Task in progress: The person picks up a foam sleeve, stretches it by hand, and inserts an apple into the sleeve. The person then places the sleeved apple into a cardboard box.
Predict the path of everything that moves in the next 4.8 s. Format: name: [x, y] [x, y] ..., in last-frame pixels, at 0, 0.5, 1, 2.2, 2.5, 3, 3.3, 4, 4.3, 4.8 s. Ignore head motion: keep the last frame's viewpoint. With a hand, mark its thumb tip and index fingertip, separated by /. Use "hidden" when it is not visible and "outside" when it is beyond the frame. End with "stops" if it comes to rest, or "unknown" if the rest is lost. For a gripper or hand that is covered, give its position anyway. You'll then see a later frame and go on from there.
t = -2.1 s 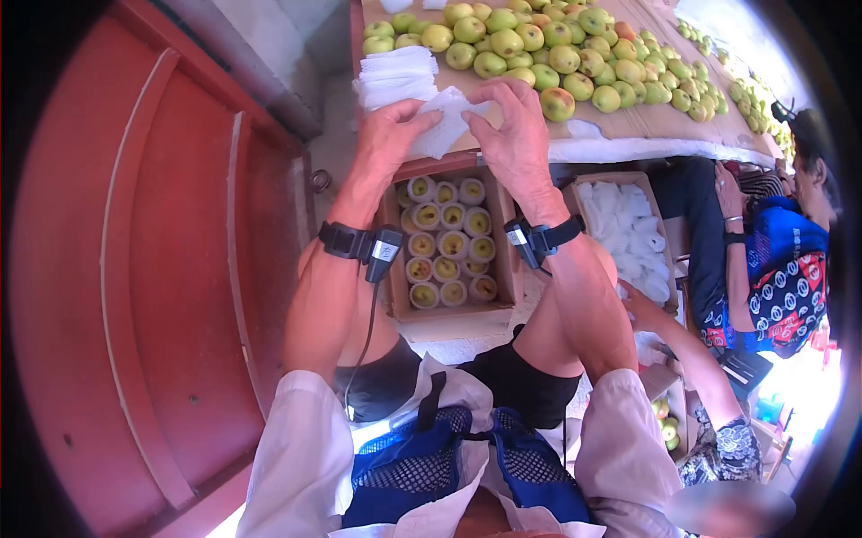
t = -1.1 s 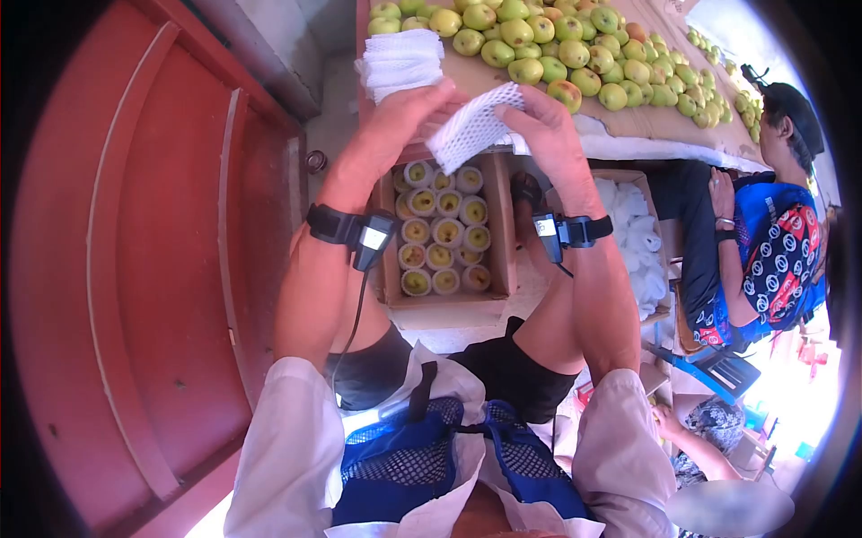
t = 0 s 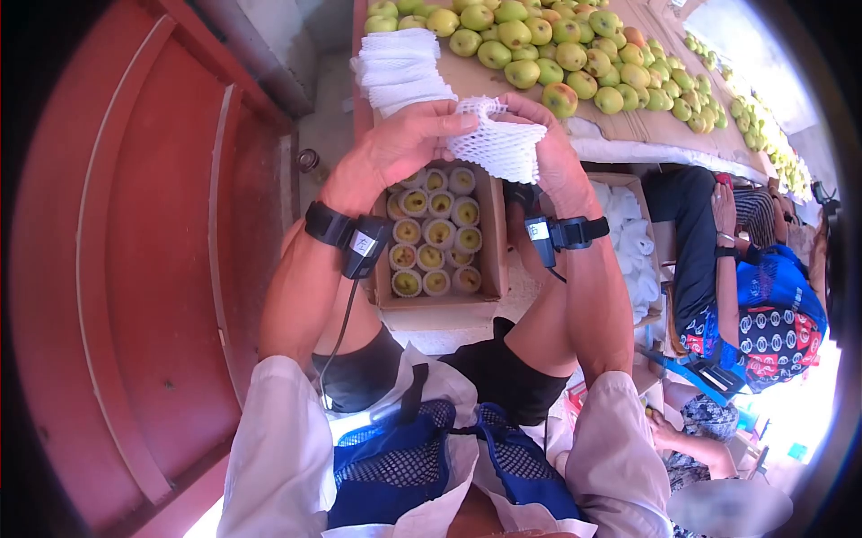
white foam net sleeve: [497, 140] [469, 114] [461, 108] [458, 103] [452, 90] [460, 94] [479, 92] [482, 106] [485, 119] [483, 138]
left hand: [467, 118]/[482, 114] [450, 104]/[448, 90] [448, 94]/[427, 85] [444, 107]/[434, 93] [440, 101]/[435, 89] [451, 109]/[453, 93] [429, 69]/[451, 72] [443, 85]/[464, 70] [448, 92]/[468, 81] [468, 117]/[481, 105]
right hand: [501, 111]/[486, 104] [487, 109]/[482, 97] [468, 105]/[481, 100] [477, 100]/[487, 98] [491, 78]/[479, 86] [489, 95]/[481, 99] [516, 88]/[499, 93] [528, 85]/[501, 91] [516, 90]/[493, 102] [505, 92]/[490, 94]

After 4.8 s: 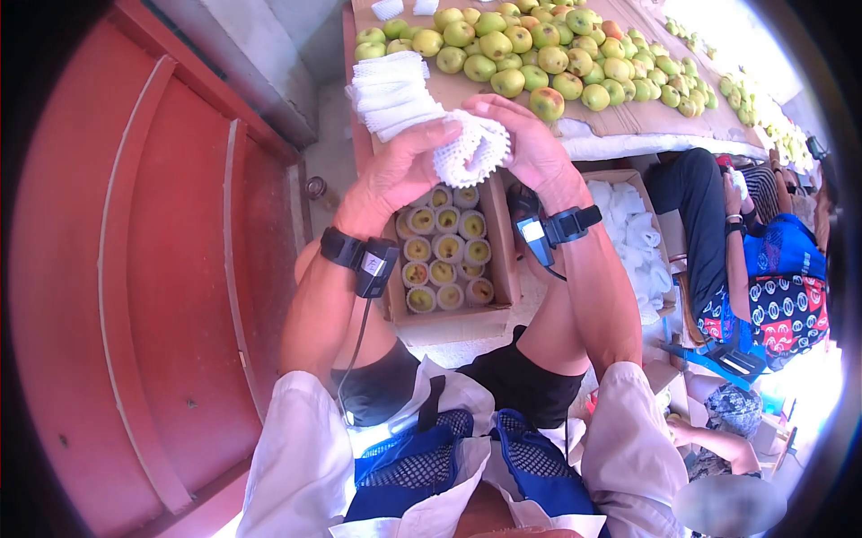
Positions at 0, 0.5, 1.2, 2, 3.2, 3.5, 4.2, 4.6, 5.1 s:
white foam net sleeve: [470, 148] [453, 122] [465, 117] [441, 106] [407, 98] [409, 99] [453, 104] [477, 112] [521, 128]
red-blushed green apple: [545, 104] [545, 104] [545, 104] [545, 104] [533, 120] [536, 128] stops
left hand: [451, 129]/[464, 117] [441, 106]/[453, 102] [425, 95]/[449, 100] [410, 95]/[421, 79] [371, 94]/[386, 82] [373, 95]/[386, 84] [423, 94]/[425, 76] [453, 98]/[462, 77] [498, 109]/[518, 112]
right hand: [485, 101]/[473, 105] [470, 111]/[473, 119] [494, 103]/[472, 100] [521, 98]/[514, 103] [519, 139]/[544, 106] [520, 143]/[540, 112] [520, 147]/[540, 115] [555, 114]/[553, 108] [557, 111]/[535, 114]

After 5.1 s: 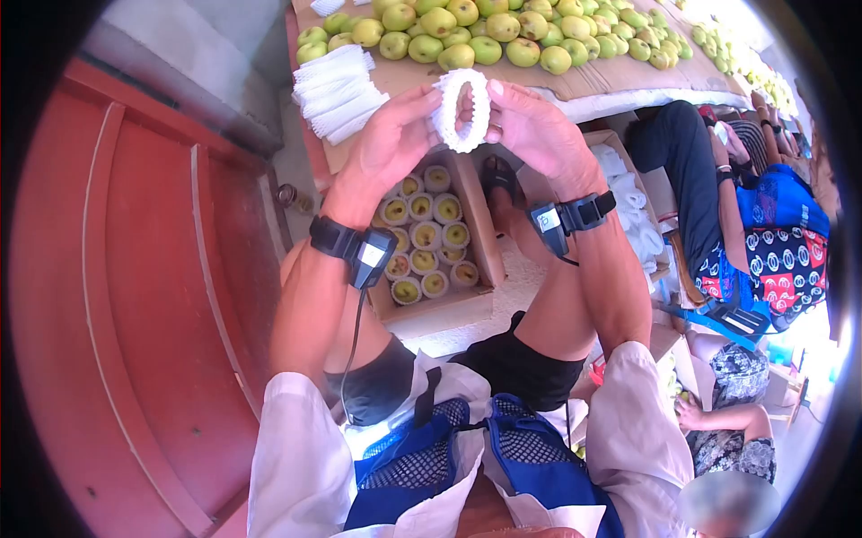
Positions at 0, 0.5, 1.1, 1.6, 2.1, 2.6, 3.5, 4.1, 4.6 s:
white foam net sleeve: [461, 110] [502, 85] [492, 95] [489, 108] [487, 109] [483, 104] [469, 99] [472, 90] [441, 89]
red-blushed green apple: [492, 102] [492, 102] [492, 102] [490, 104] [490, 103] [487, 100] [473, 93] [478, 85] [447, 83]
left hand: [432, 95]/[457, 92] [478, 63]/[498, 67] [462, 73]/[471, 80] [463, 82]/[466, 95] [456, 85]/[458, 98] [453, 90]/[454, 99] [434, 84]/[449, 87] [452, 72]/[470, 76] [423, 70]/[445, 72]
right hand: [497, 85]/[475, 92] [525, 70]/[515, 72] [513, 74]/[508, 84] [508, 84]/[510, 94] [510, 89]/[510, 99] [510, 86]/[511, 92] [502, 73]/[495, 79] [510, 62]/[502, 70] [493, 63]/[492, 63]

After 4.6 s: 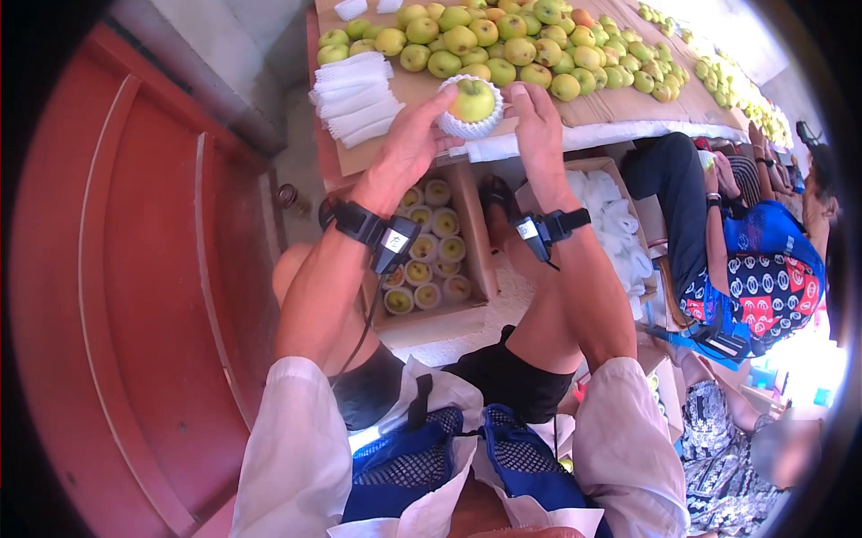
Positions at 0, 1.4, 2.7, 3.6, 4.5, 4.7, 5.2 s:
white foam net sleeve: [470, 108] hidden [395, 247] stops
red-blushed green apple: [471, 102] hidden [395, 247] stops
white foam net sleeve: hidden hidden hidden [378, 133] [399, 129] [397, 120] [397, 117]
left hand: [450, 88]/[468, 91] [321, 149]/[326, 152] [293, 168]/[299, 156] [353, 129]/[349, 117] [352, 120]/[349, 107] [372, 111]/[377, 113] [395, 116]/[395, 109]
right hand: [513, 88]/[511, 87] [395, 257]/[391, 230] [397, 256]/[405, 232] [393, 171]/[388, 157] [431, 141]/[419, 127] [430, 139]/[414, 119] [423, 113]/[432, 89]

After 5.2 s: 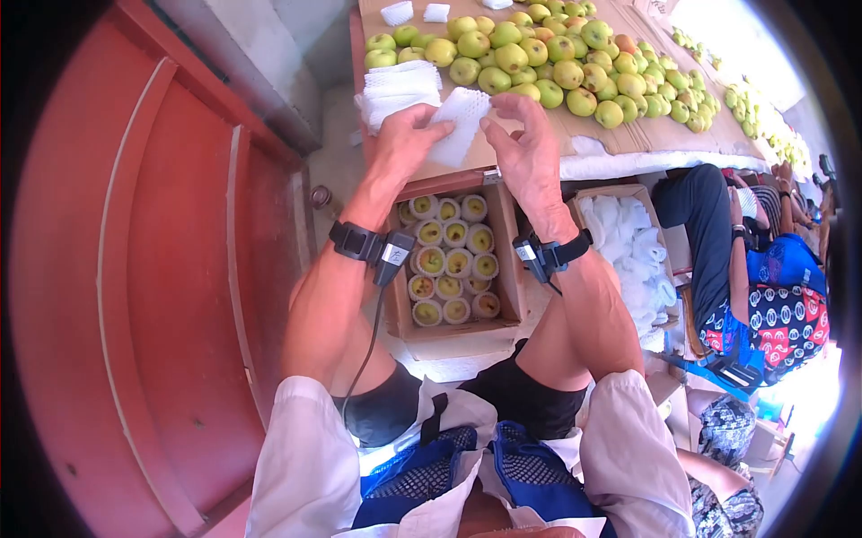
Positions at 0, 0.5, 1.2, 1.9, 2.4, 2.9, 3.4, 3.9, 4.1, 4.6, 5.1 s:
white foam net sleeve: [457, 126] [470, 137] [472, 154] [490, 155] [489, 150] [477, 138] [471, 140] [481, 131] [482, 130] [473, 133] [466, 134]
left hand: [453, 125]/[452, 118] [467, 139]/[464, 130] [468, 152]/[466, 144] [465, 132]/[481, 136] [476, 141]/[490, 135] [466, 128]/[459, 118] [460, 125]/[444, 123] [462, 136]/[464, 126] [473, 144]/[477, 134] [461, 137]/[453, 129] [458, 139]/[454, 132]
right hand: [487, 126]/[497, 102] [487, 141]/[495, 117] [481, 143]/[486, 127] [500, 142]/[489, 134] [503, 137]/[493, 131] [489, 132]/[490, 122] [480, 130]/[497, 121] [494, 121]/[498, 114] [496, 120]/[497, 114] [491, 124]/[497, 117] [487, 120]/[482, 118]

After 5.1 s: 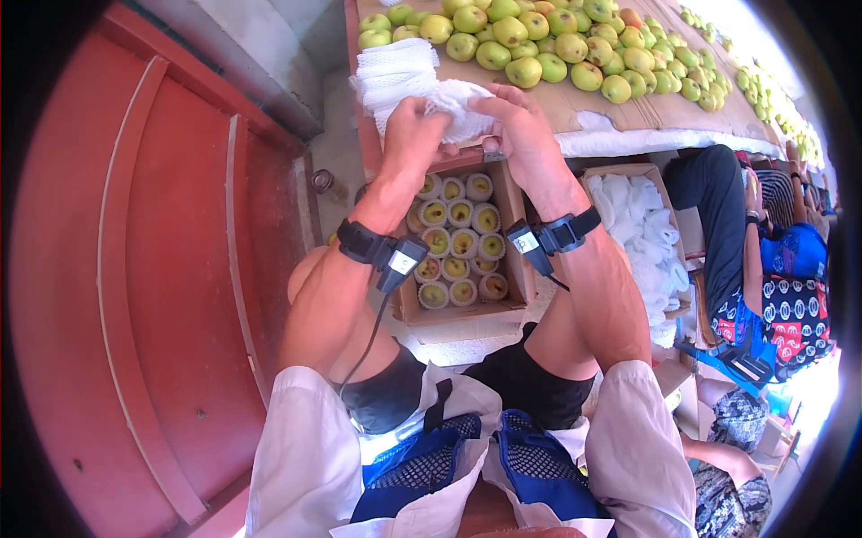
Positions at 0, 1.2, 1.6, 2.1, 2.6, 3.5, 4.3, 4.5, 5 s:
white foam net sleeve: [459, 110] [466, 87] [465, 96] [481, 137] [405, 107] [370, 73] [392, 67] [396, 67] [428, 78]
green apple with dark blemish: [523, 71] [523, 71] [523, 71] [523, 71] [523, 71] [503, 83] [498, 103] stops
left hand: [451, 116]/[447, 109] [416, 83]/[440, 74] [424, 91]/[428, 72] [444, 107]/[459, 95] [364, 94]/[381, 73] [328, 70]/[348, 51] [354, 62]/[372, 45] [354, 60]/[373, 45] [394, 63]/[413, 48]
right hand: [480, 95]/[477, 93] [499, 93]/[478, 92] [508, 82]/[480, 76] [492, 94]/[473, 101] [531, 75]/[534, 81] [503, 101]/[511, 73] [500, 127]/[509, 89] [517, 98]/[530, 75] [499, 48]/[491, 50]

